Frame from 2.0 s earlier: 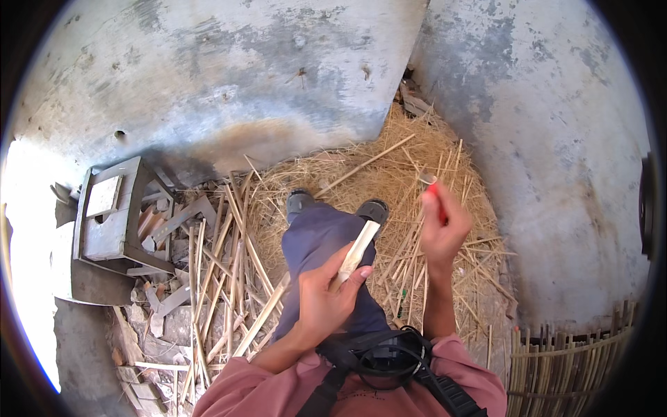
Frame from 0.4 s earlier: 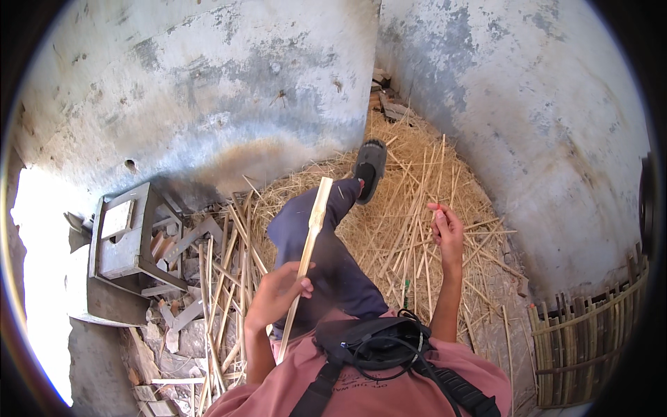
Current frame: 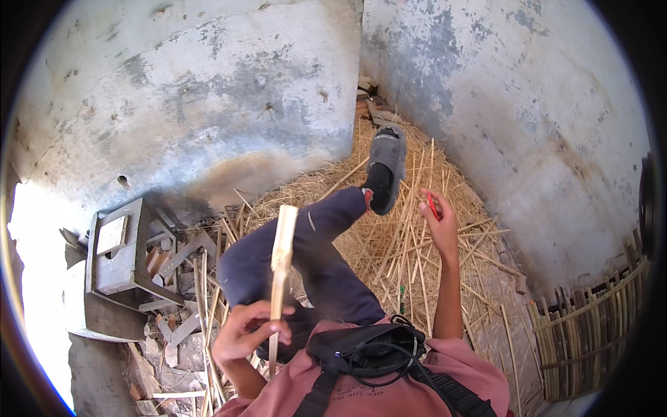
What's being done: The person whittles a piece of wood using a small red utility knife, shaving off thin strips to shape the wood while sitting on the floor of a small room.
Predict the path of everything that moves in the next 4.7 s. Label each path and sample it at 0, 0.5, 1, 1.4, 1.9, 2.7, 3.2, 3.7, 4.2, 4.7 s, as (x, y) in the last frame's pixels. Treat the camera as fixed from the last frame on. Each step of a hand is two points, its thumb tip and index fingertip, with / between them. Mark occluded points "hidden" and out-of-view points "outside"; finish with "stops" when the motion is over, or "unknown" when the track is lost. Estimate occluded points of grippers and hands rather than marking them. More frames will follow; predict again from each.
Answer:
pale bamboo strip: (278, 281) (276, 281) (287, 267) (285, 268) (302, 261) (315, 243) (320, 240) (321, 233) (311, 251) (308, 239)
red utility knife: (434, 206) (400, 201) (391, 209) (406, 199) (393, 193) (362, 201) (364, 204) (357, 220) (345, 231) (336, 230)
left hand: (276, 326)/(287, 312) (273, 314)/(284, 302) (282, 295)/(294, 285) (282, 292)/(294, 282) (296, 283)/(310, 275) (317, 250)/(319, 240) (319, 246)/(321, 245) (322, 241)/(326, 247) (340, 250)/(327, 236) (342, 242)/(315, 233)
right hand: (420, 204)/(422, 191) (396, 205)/(395, 200) (391, 214)/(396, 211) (400, 206)/(401, 203) (381, 195)/(383, 192) (336, 215)/(337, 206) (338, 216)/(336, 207) (343, 227)/(337, 217) (333, 241)/(330, 222) (325, 239)/(322, 216)

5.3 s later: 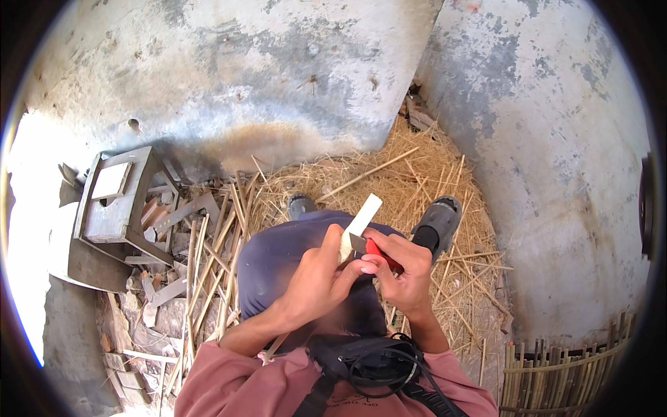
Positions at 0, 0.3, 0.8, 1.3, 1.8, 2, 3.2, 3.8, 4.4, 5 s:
red utility knife: (375, 249) (375, 247) (397, 221) (399, 235) (377, 243) (375, 242) hidden (392, 237) (375, 234) (463, 180)
left hand: (375, 261)/(345, 246) (372, 256)/(347, 244) (368, 252)/(344, 245) (359, 249)/(344, 245) (368, 258)/(352, 239) (367, 256)/(348, 244) (355, 249)/(341, 250) (350, 248)/(353, 236) (360, 247)/(351, 238) (355, 249)/(346, 246)
right hand: (363, 255)/(365, 229) (362, 251)/(368, 223) (393, 215)/(402, 191) (391, 241)/(389, 224) (367, 251)/(372, 229) (364, 250)/(369, 228) (452, 179)/(441, 172) (373, 244)/(380, 224) (363, 242)/(371, 218) (439, 173)/(444, 166)

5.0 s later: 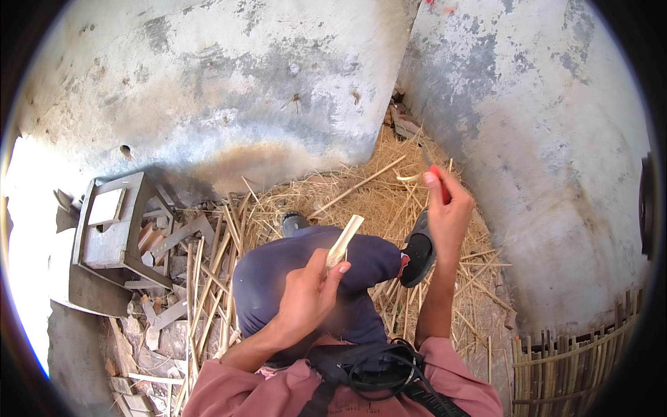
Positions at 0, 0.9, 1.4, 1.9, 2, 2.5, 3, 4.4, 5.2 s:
pale bamboo strip: (335, 256) (330, 254) (327, 262) (330, 254) (330, 254) (331, 246) (334, 251) (228, 223) (348, 245)
red utility knife: (441, 186) (362, 249) (364, 249) (358, 248) (358, 247) (368, 222) (413, 207) (366, 239) (423, 213)
left hand: (341, 262)/(333, 260) (338, 262)/(334, 250) (343, 261)/(331, 249) (354, 259)/(334, 254) (352, 257)/(331, 251) (346, 254)/(330, 254) (326, 241)/(347, 270) (226, 304)/(237, 298) (329, 277)/(335, 273)
right hand: (416, 181)/(421, 175) (351, 259)/(355, 241) (352, 262)/(355, 241) (348, 257)/(352, 236) (348, 256)/(352, 234) (367, 214)/(372, 197) (415, 197)/(393, 189) (357, 242)/(347, 228) (411, 203)/(386, 177)

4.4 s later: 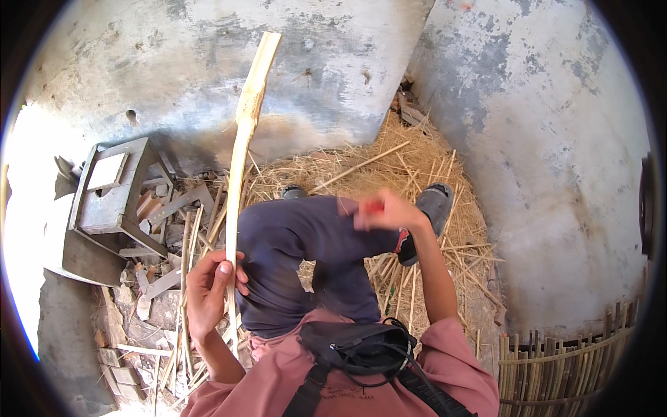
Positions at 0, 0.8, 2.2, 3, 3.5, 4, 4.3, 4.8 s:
pale bamboo strip: (237, 177) (357, 207) (357, 209) (359, 200) stops
red utility knife: (372, 208) (433, 182) (428, 175) (397, 202) (386, 194) (389, 188) stops
left hand: (226, 261)/(237, 257) (336, 237)/(342, 236) (347, 224)/(343, 194) (370, 206)/(374, 195) (368, 206)/(368, 196) (371, 204)/(361, 197) (370, 204)/(360, 200) (378, 202)/(367, 201)
right hand: (363, 210)/(355, 196) (423, 169)/(399, 145) (396, 167)/(395, 155) (381, 208)/(390, 187) (376, 203)/(382, 180) (378, 195)/(385, 173) (380, 191)/(385, 170) (379, 193)/(386, 175)

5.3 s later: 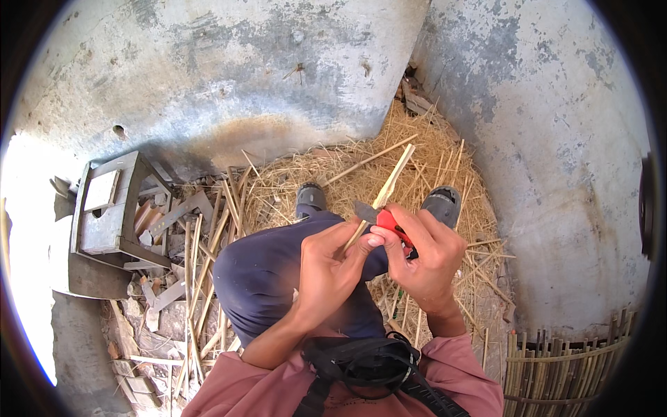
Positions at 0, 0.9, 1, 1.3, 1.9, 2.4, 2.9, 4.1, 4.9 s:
pale bamboo strip: (359, 231) (365, 233) (365, 233) (369, 223) (381, 215) (366, 221) (369, 218) (363, 213) (364, 192)
red utility knife: (391, 224) (405, 224) (406, 224) (405, 219) (419, 202) (417, 223) (409, 218) (403, 211) (416, 177)
left hand: (378, 235)/(373, 233) (383, 243)/(376, 230) (385, 243)/(377, 227) (389, 233)/(380, 214) (386, 224)/(377, 229) (392, 232)/(374, 225) (393, 232)/(366, 233) (383, 221)/(367, 223) (360, 202)/(358, 212)
right hand: (380, 229)/(390, 209) (387, 229)/(397, 206) (388, 230)/(397, 206) (395, 224)/(402, 202) (402, 207)/(414, 188) (401, 229)/(413, 211) (399, 223)/(407, 207) (397, 218)/(403, 198) (410, 183)/(418, 172)

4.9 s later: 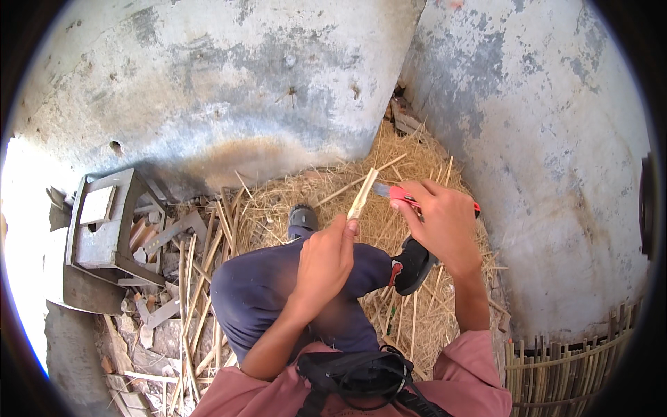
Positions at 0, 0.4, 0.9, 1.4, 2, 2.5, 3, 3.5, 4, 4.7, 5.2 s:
pale bamboo strip: (354, 212) (362, 221) (352, 244) (348, 248) (349, 236) (347, 234) (346, 226) (345, 249) (343, 248) (342, 246) (352, 258)
red utility knife: (403, 196) (431, 189) (400, 233) (384, 249) (378, 242) (377, 234) (439, 192) (381, 241) (376, 244) (373, 239) hidden
left hand: (351, 222)/(349, 231) (359, 228)/(362, 246) (371, 248)/(368, 247) (385, 264)/(361, 224) (378, 254)/(348, 221) (370, 245)/(345, 220) (351, 237)/(346, 220) (368, 253)/(348, 237) (374, 254)/(344, 243) (370, 248)/(361, 239) (374, 259)/(362, 263)
right hand: (398, 202)/(405, 192) (419, 193)/(425, 183) (384, 241)/(391, 225) (370, 259)/(374, 242) (366, 252)/(369, 231) (367, 239)/(371, 219) (439, 181)/(424, 183) (370, 252)/(370, 233) (363, 254)/(364, 234) (359, 244)/(364, 227) (442, 167)/(430, 160)

